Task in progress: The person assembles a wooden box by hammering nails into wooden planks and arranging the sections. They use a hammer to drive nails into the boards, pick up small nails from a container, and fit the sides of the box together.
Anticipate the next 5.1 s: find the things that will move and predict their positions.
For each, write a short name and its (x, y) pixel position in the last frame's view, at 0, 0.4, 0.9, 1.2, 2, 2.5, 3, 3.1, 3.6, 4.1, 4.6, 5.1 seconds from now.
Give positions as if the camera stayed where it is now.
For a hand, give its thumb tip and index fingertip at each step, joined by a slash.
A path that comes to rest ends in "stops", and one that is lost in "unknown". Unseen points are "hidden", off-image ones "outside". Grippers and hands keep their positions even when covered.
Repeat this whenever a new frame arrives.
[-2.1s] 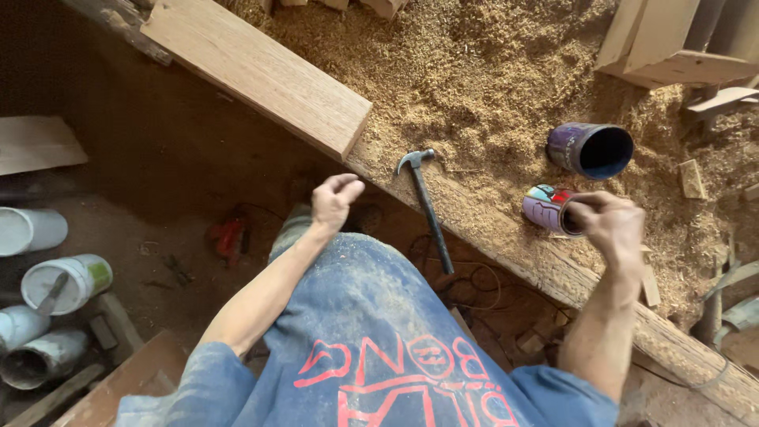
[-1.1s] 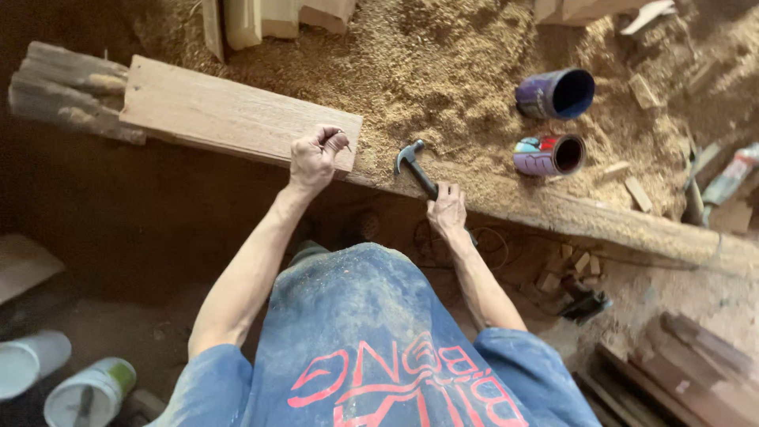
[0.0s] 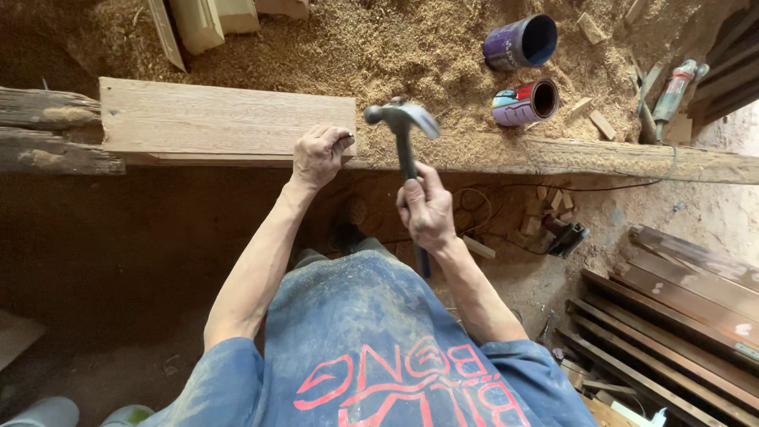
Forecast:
claw hammer with black handle: (407, 164) (443, 149) (447, 157) (410, 165) (492, 129) (576, 119) (555, 110) (673, 158) (583, 136) (482, 168) (416, 175) (398, 195)
rectangular wooden box frame: (228, 122) (228, 122) (228, 122) (228, 122) (237, 118) (242, 116) (243, 115) (241, 117) (244, 117) (243, 117) (242, 114) (252, 110)
left hand: (353, 137)/(348, 133) (354, 141)/(351, 136) (358, 145)/(353, 138) (361, 142)/(353, 136) (308, 153)/(324, 91) (311, 150)/(324, 90) (312, 153)/(324, 92) (312, 155)/(323, 90) (313, 152)/(327, 88) (319, 147)/(326, 88) (322, 142)/(327, 84) (325, 125)/(336, 81)
right hand: (406, 183)/(402, 166) (432, 185)/(433, 159) (421, 188)/(424, 164) (408, 190)/(410, 171) (483, 169)/(477, 146) (538, 194)/(529, 153) (535, 157)/(515, 162) (607, 156)/(577, 163) (535, 195)/(525, 189) (453, 211)/(460, 221) (416, 200)/(411, 209) (399, 204)/(399, 216)

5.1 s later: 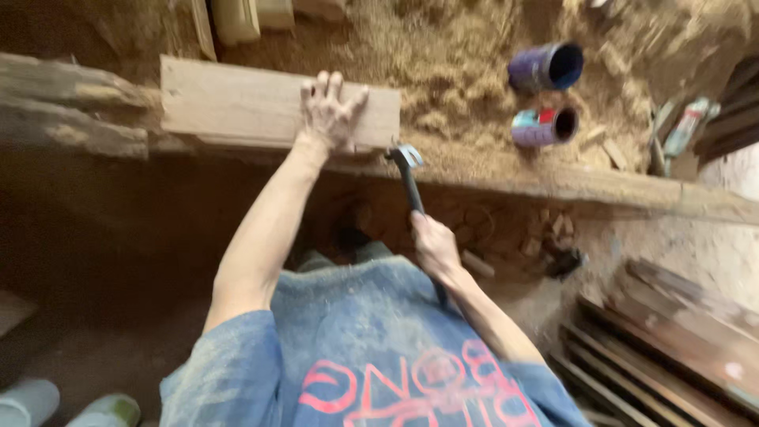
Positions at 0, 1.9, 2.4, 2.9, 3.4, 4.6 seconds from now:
claw hammer with black handle: (415, 202) (547, 161) (523, 157) (506, 148) (448, 156) (440, 166)
rectangular wooden box frame: (281, 106) (278, 122) (274, 117) (277, 119) (274, 114) (292, 138)
left hand: (351, 127)/(369, 85) (349, 122)/(359, 83) (346, 133)/(356, 86) (350, 145)/(361, 86) (344, 143)/(355, 86) (384, 132)/(356, 134)
right hand: (418, 210)/(417, 221) (528, 194)/(504, 212) (484, 209)/(479, 222) (486, 193)/(465, 211) (453, 180)/(445, 202) (527, 102)/(528, 106)

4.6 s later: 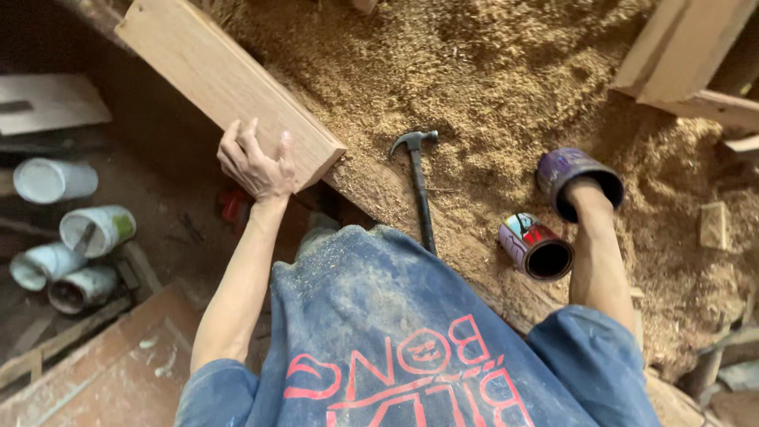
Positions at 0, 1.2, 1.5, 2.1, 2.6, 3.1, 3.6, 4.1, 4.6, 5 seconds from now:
claw hammer with black handle: (421, 190) (421, 190) (421, 190) (421, 190) (421, 190) (407, 190) (452, 154) (406, 178) (378, 213) (405, 235)
rectangular wooden box frame: (229, 89) (228, 146) (228, 146) (228, 146) (228, 146) (228, 146) (234, 146) (223, 141) (213, 139) (178, 90)
small metal nail: hidden (347, 235) (366, 233) hidden hidden (200, 200) (230, 175) (218, 172) (210, 179) (253, 151)
left hand: (289, 132)/(256, 120) (340, 236)/(345, 230) (359, 237)/(362, 232) (373, 232)/(369, 224) (369, 234)/(371, 229) (212, 207)/(216, 207) (228, 182)/(239, 181) (220, 178)/(228, 175) (209, 184)/(213, 180) (253, 155)/(257, 153)
right hand: (567, 171)/(568, 174) (356, 232)/(361, 232) (366, 238)/(372, 236) (388, 200)/(388, 196) (379, 234)/(380, 227) (400, 207)/(404, 188) (413, 165)/(410, 146) (381, 172)/(376, 152) (350, 208)/(350, 183) (382, 227)/(391, 205)

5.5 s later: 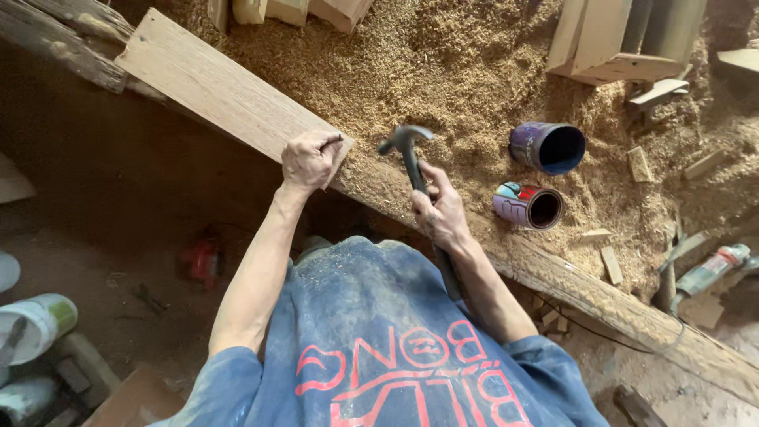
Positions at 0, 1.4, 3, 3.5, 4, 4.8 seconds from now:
claw hammer with black handle: (421, 192) (452, 139) (473, 180) (553, 252) (595, 281) (429, 173)
rectangular wooden box frame: (231, 98) (225, 97) (232, 87) (233, 88) (237, 91) (240, 85)
small metal nail: (336, 140) (322, 148) (322, 148) (322, 148) (322, 148) hidden
left hand: (338, 138)/(339, 135) (311, 119)/(311, 100) (314, 110)/(315, 96) stops
right hand: (414, 193)/(421, 160) (381, 169)/(379, 154) (401, 187)/(388, 205) (412, 190)/(405, 197) (448, 208)/(435, 214) (428, 198)/(411, 220)

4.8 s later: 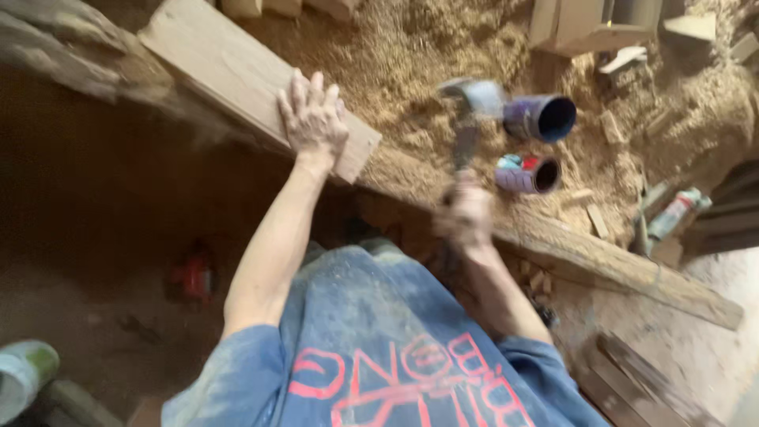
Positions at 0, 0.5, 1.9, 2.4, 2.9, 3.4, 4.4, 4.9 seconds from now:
claw hammer with black handle: (464, 157) (411, 175) (416, 191) (425, 194) (425, 198) (404, 204) (395, 194) (400, 200)
rectangular wooden box frame: (259, 85) (261, 79) (279, 158) (263, 165) (260, 154) (262, 157) (218, 163) (199, 139)
left hand: (339, 101)/(335, 88) (339, 97)/(334, 84) (333, 197)/(312, 194) (247, 222)/(255, 205) (237, 202)/(245, 185) (256, 207)/(251, 190) (209, 170)/(217, 154) (194, 151)/(198, 144)
right hand: (469, 179)/(453, 202) (425, 182)/(410, 212) (427, 207)/(432, 203) (438, 210)/(444, 203) (429, 203)/(429, 193) (407, 209)/(405, 203) (400, 206)/(409, 203) (401, 208)/(412, 206)

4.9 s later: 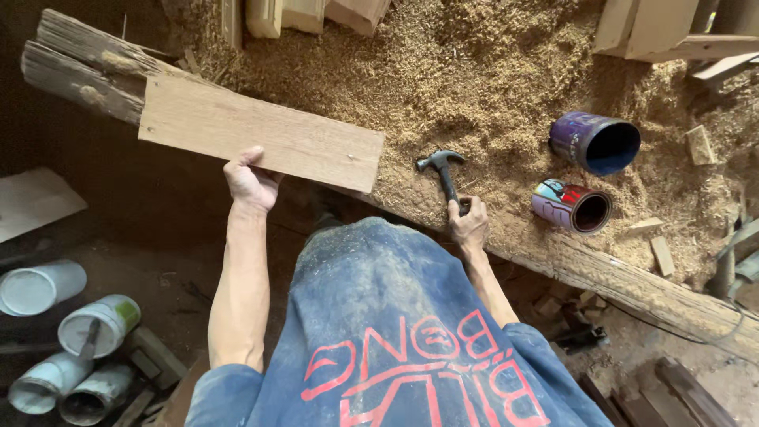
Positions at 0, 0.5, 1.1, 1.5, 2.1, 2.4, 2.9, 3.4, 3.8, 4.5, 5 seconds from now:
claw hammer with black handle: (451, 193) (468, 193) (468, 193) (468, 193) (468, 193) (468, 193) (461, 183) (444, 193) (428, 219) (391, 223) (473, 223)
rectangular wooden box frame: (261, 133) (230, 125) (277, 137) (281, 153) (262, 118) (262, 118) (262, 118) (262, 118) (262, 118) (262, 118) (243, 110)
small metal nail: hidden hidden hidden hidden (620, 139) (474, 194) (384, 174) (370, 156) (368, 153) (366, 160) (359, 167)
left hand: (255, 151)/(259, 142) (336, 171)/(327, 168) (378, 183)/(360, 182) (397, 199)/(347, 200) (408, 215)/(390, 210) (453, 210)/(445, 197) (396, 178)/(395, 172) (373, 162)/(373, 153) (370, 159)/(371, 153) (370, 170)/(369, 162) (328, 117)/(322, 88)
right hand: (452, 202)/(463, 200) (491, 201)/(498, 196) (576, 147)/(577, 145) (553, 153)/(554, 151) (631, 140)/(628, 138) (491, 190)/(483, 191) (456, 196)/(465, 192) (439, 214)/(447, 202) (427, 232)/(422, 221) (400, 235)/(401, 213) (474, 251)/(460, 219)

